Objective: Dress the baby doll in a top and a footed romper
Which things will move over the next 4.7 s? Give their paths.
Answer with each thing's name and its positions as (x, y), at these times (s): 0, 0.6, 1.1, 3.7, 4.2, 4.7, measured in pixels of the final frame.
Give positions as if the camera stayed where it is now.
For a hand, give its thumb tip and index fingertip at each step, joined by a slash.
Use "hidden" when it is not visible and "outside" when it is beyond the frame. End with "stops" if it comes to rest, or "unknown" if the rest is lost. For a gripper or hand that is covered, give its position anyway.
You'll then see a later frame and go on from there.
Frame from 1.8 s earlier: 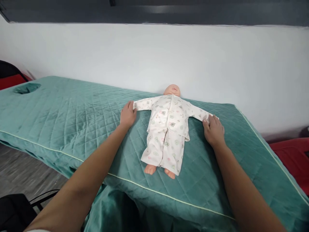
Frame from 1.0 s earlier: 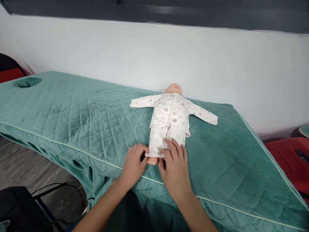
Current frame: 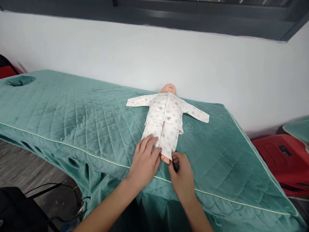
left hand: (158, 154)/(160, 152) (157, 153)/(161, 152) (153, 159)/(156, 151) unknown
right hand: (170, 159)/(170, 155) (173, 161)/(172, 161) (175, 162)/(176, 159) (189, 155)/(189, 146) unknown

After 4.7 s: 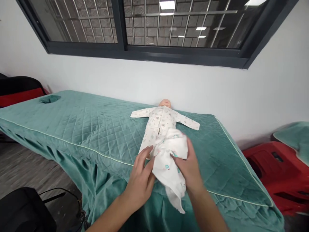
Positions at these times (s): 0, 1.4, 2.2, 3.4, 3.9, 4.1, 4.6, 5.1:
white romper with teal prints: (170, 164) (212, 150) stops
left hand: (153, 171)/(159, 155) (162, 107)/(166, 106) (162, 108)/(167, 106) (163, 111)/(165, 110) (164, 112)/(165, 110) (162, 112)/(165, 111) stops
right hand: (174, 148)/(183, 130) (165, 108)/(166, 105) (163, 110)/(163, 108) (164, 115)/(165, 112) (165, 113)/(164, 112) (165, 112)/(164, 112) (166, 111)/(166, 112) (168, 113)/(168, 112)

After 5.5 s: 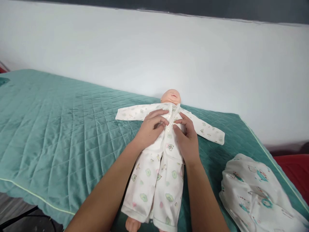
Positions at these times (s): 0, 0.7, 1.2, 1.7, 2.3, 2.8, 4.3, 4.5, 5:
white printed baby top: (168, 130) (169, 129) (168, 129) (171, 130) (188, 123) (188, 120) (192, 134) (143, 129) (141, 131)
left hand: (163, 124)/(170, 125) (169, 130)/(167, 132) (168, 129)/(168, 131) (170, 130)/(169, 130) (143, 113)/(143, 111) (148, 112)/(152, 107) (144, 116)/(145, 106) (142, 116)/(145, 105) (141, 115)/(143, 104)
right hand: (175, 125)/(175, 123) (170, 131)/(171, 130) (170, 130)/(169, 131) (179, 126)/(181, 130) (193, 125)/(195, 123) (189, 124)/(185, 116) (192, 116)/(190, 106) (160, 110)/(156, 102) (146, 114)/(147, 111)

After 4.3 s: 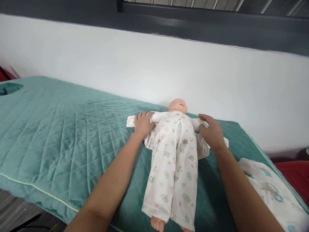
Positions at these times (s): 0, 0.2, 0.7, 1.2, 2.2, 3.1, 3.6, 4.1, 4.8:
baby doll: (175, 145) (175, 145) (176, 145) (187, 143) (180, 146) (178, 143) (169, 142) (166, 142) (160, 138)
white printed baby top: (199, 140) (152, 135) (149, 137) (156, 134) (154, 135) (204, 141) (204, 146) (205, 145) (198, 140)
left hand: (153, 122)/(154, 113) (152, 123)/(154, 113) (151, 122)/(152, 111) (146, 118)/(149, 114) (151, 119)/(153, 112) (179, 119)/(180, 117) (197, 132)/(197, 130) (193, 130)/(194, 127) (182, 118)/(185, 116)
right hand: (199, 124)/(196, 114) (171, 118)/(166, 110) (156, 121)/(156, 118) (169, 115)/(169, 112) (184, 114)/(180, 113) (207, 129)/(204, 126) (206, 128)/(205, 128) (207, 128)/(204, 128) (209, 128)/(208, 126)

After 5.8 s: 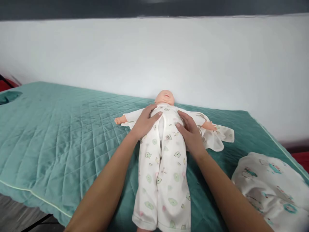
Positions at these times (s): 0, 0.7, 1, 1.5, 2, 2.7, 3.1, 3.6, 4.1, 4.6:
baby doll: (163, 134) (165, 135) (165, 134) (164, 132) (164, 132) (164, 132) (166, 134) (170, 125) (168, 131) (168, 131)
white printed baby pants: (163, 164) (161, 166) (161, 170) (161, 174) (161, 178) (161, 181) (162, 180) (167, 162) (166, 169) (165, 173)
left hand: (160, 113)/(159, 106) (163, 115)/(159, 114) (162, 122)/(163, 122) (161, 124)/(161, 127) (151, 138)/(147, 138) (149, 139)/(148, 138) (154, 135)/(152, 134) (160, 123)/(158, 123) (158, 141)/(156, 142) (158, 139)/(155, 140)
right hand: (176, 124)/(178, 112) (169, 130)/(177, 111) (168, 132)/(175, 113) (168, 132)/(174, 130) (172, 132)/(176, 133) (177, 150)/(181, 154) (179, 144)/(188, 154) (181, 132)/(188, 139) (182, 139)/(186, 144) (178, 152)/(186, 161)

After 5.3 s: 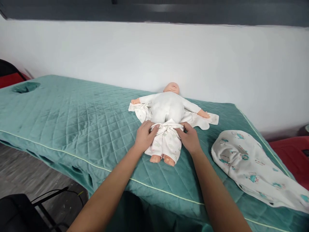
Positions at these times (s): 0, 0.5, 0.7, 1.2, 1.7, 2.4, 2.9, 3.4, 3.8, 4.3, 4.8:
white printed baby pants: (165, 140) (164, 142) (165, 142) (165, 145) (162, 146) (161, 150) (157, 170) (143, 206) outside hidden hidden
left hand: (158, 125)/(153, 132) (157, 124)/(153, 132) (156, 125)/(149, 135) (153, 131)/(150, 140) (152, 128)/(149, 139) (158, 161)/(153, 146) (144, 171)/(144, 162) (122, 187)/(133, 165) (125, 160)/(132, 136) unknown
right hand: (176, 128)/(177, 130) (174, 136)/(177, 141) (175, 135)/(176, 137) (176, 139)/(176, 142) (161, 167)/(170, 146) (162, 160)/(172, 151) (171, 180)/(173, 169) (176, 191)/(163, 176) unknown

